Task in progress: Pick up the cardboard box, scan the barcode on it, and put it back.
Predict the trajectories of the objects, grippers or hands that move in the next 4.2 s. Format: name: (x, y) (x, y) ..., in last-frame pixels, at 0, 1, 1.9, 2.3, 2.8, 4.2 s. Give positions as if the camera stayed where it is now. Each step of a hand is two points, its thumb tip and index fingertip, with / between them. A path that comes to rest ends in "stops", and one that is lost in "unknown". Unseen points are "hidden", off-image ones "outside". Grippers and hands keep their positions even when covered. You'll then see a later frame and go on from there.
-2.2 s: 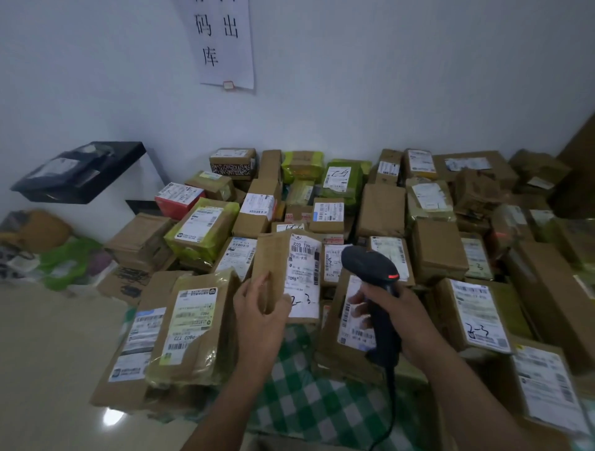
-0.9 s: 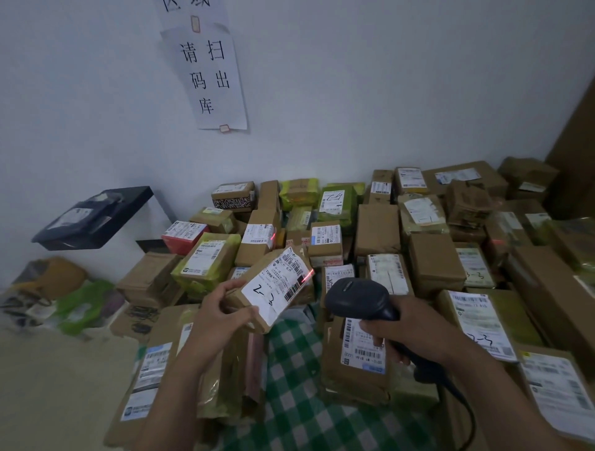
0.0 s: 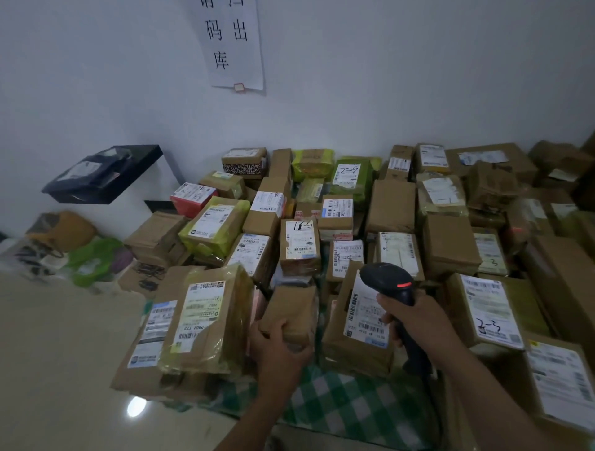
black barcode scanner: (398, 302) (381, 303) (342, 240) (324, 238) (327, 220) (323, 216)
small cardboard box marked 2-3: (290, 318) (289, 302) hidden hidden hidden hidden
larger cardboard box with white label: (361, 324) (337, 311) (297, 310) stops
taped cardboard box with handwritten label: (300, 246) (300, 246) (300, 246) (300, 240) (298, 219) (243, 199)
left hand: (315, 342)/(284, 317) (322, 315)/(313, 300) (282, 258)/(276, 244) (294, 254)/(286, 246) (289, 221)/(282, 214) (244, 226)/(217, 213)
right hand: (378, 298)/(381, 307) (362, 300)/(366, 302) (325, 236)/(329, 246) (311, 235)/(312, 241) (315, 216)/(315, 219) (303, 213)/(310, 221)

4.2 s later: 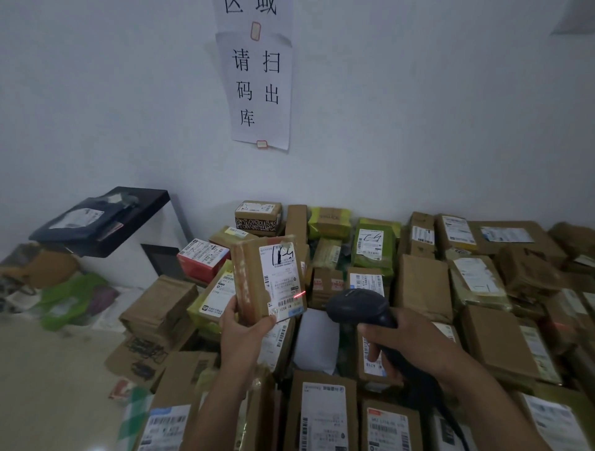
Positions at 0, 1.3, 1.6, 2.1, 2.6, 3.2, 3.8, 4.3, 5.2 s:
black barcode scanner: (381, 330) (356, 297) (380, 308) (386, 309) (400, 302) (420, 316) (403, 323) (391, 314) (364, 269)
taped cardboard box with handwritten label: (271, 279) (231, 288) stops
white plastic mailer bag: (316, 341) (316, 341) (323, 340) (325, 328) (359, 298) (324, 302) (298, 302) (289, 296) (212, 266)
left hand: (273, 317)/(240, 295) (312, 309)/(314, 295) (337, 345)/(302, 316) (338, 333)/(300, 301) (356, 297)/(356, 288) (331, 326)/(311, 302) (307, 325)/(282, 306) (292, 316)/(276, 299) (266, 263)/(262, 248)
right hand: (358, 325)/(362, 332) (340, 297)/(346, 304) (368, 308)/(371, 318) (373, 307)/(375, 315) (390, 287)/(373, 294) (404, 310)/(397, 314) (390, 321)/(384, 335) (375, 312)/(372, 321) (347, 266)/(355, 284)

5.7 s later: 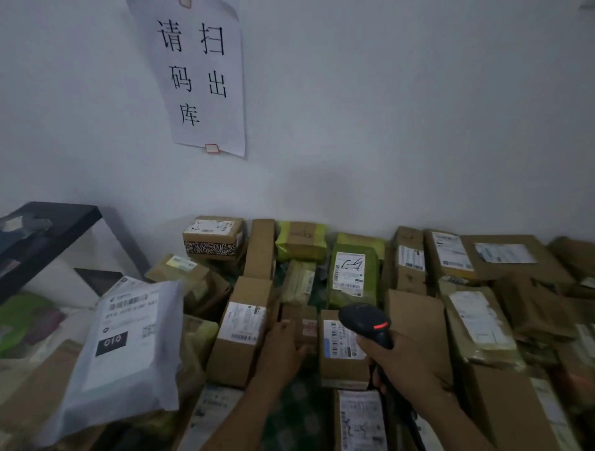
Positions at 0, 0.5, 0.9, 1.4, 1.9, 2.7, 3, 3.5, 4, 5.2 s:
black barcode scanner: (375, 339) (358, 326) (363, 335) (398, 369) (436, 444) outside outside (414, 408) (385, 325) (372, 334)
small box with red-printed tape: (301, 325) (299, 329) (298, 316) (329, 336) (345, 393) (272, 389) (270, 390) (287, 380) (320, 336) (298, 340)
left hand: (310, 342)/(298, 322) (322, 349)/(282, 319) (320, 341)/(279, 306) (295, 363)/(308, 351) outside/(311, 371) (257, 415)/(241, 363) (254, 413)/(236, 361) (283, 406)/(248, 345) (321, 348)/(304, 316) (319, 359)/(283, 330)
right hand: (355, 337)/(365, 360) (342, 324)/(347, 339) (346, 332)/(350, 344) (392, 352)/(368, 343) (423, 436)/(400, 396) outside outside (385, 403)/(390, 406) (374, 304)/(361, 307) (354, 324)/(360, 345)

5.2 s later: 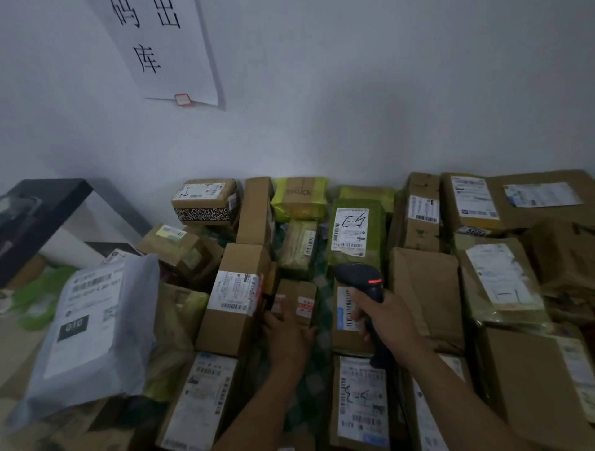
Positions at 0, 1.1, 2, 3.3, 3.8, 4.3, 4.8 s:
black barcode scanner: (369, 299) (304, 341) (365, 340) (339, 355) (355, 348) (294, 342) (342, 327)
taped cardboard box with handwritten label: (151, 341) (151, 341) (151, 341) (151, 341) (151, 341) (138, 310) (273, 324)
white plastic mailer bag: (93, 335) (75, 345) (275, 375) (279, 390) (286, 404) outside outside
left hand: (317, 324)/(279, 295) (142, 326)/(76, 297) (308, 401)/(262, 336) (305, 385)/(279, 346) (288, 370)/(275, 339) (177, 325)/(116, 310) (290, 383)/(241, 315)
right hand: (349, 289)/(355, 311) (274, 328)/(288, 358) (341, 324)/(348, 350) (322, 340)/(314, 335) (338, 331)/(334, 336) (272, 334)/(278, 347) (320, 314)/(320, 330)

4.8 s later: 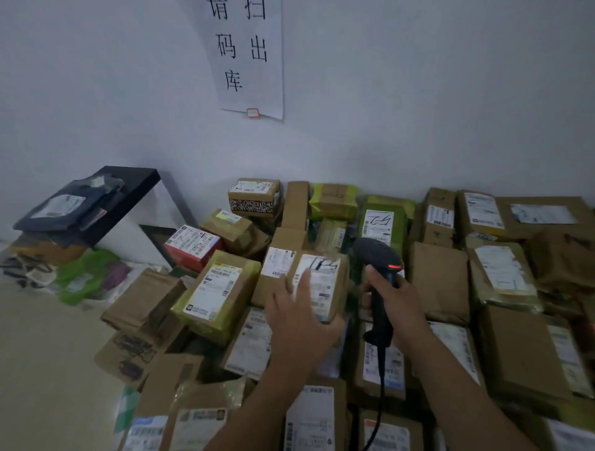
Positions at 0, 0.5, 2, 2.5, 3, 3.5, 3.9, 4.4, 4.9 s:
black barcode scanner: (380, 279) (391, 245) (401, 238) (404, 244) (399, 241) (398, 226) (390, 236) stops
taped cardboard box with handwritten label: (318, 286) (322, 319) (315, 317) stops
small pale tape-wrapped box: (331, 235) (331, 235) (348, 203) (339, 205) (340, 202) (338, 221) (340, 230) (341, 238) (341, 238)
left hand: (341, 314)/(303, 267) (342, 352)/(311, 305) (341, 227)/(327, 187) (324, 232)/(320, 184) (325, 232)/(316, 185) (345, 240)/(318, 221) (347, 254)/(325, 231) (345, 215)/(336, 197) (342, 216)/(341, 184)
right hand: (365, 268)/(362, 282) (376, 233)/(380, 249) (386, 230)/(391, 250) (386, 239)/(395, 253) (382, 235)/(391, 251) (390, 211)/(385, 232) (384, 220)/(377, 238) stops

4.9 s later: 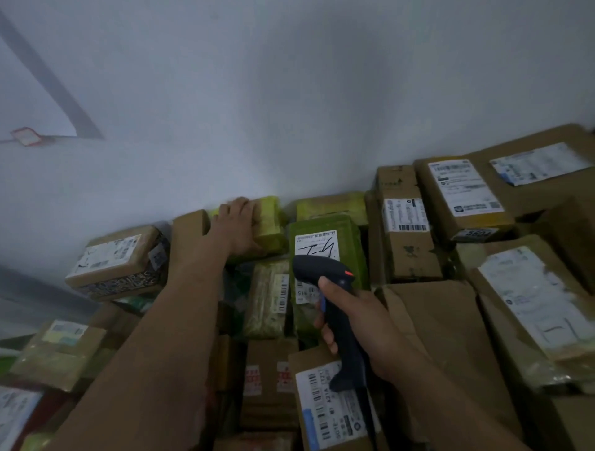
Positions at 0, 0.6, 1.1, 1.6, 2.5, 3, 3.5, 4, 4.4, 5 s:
black barcode scanner: (335, 307) (351, 316) (429, 447) hidden hidden hidden (506, 320) (340, 207) (321, 224) (332, 226)
yellow tape-wrapped box: (249, 226) (237, 223) hidden hidden hidden hidden (219, 411) (311, 241) (307, 252) (307, 252)
left hand: (267, 249)/(250, 199) (258, 253)/(217, 194) outside/(41, 313) unknown
right hand: (318, 281)/(319, 318) (336, 296)/(323, 319) (448, 437)/(364, 357) unknown

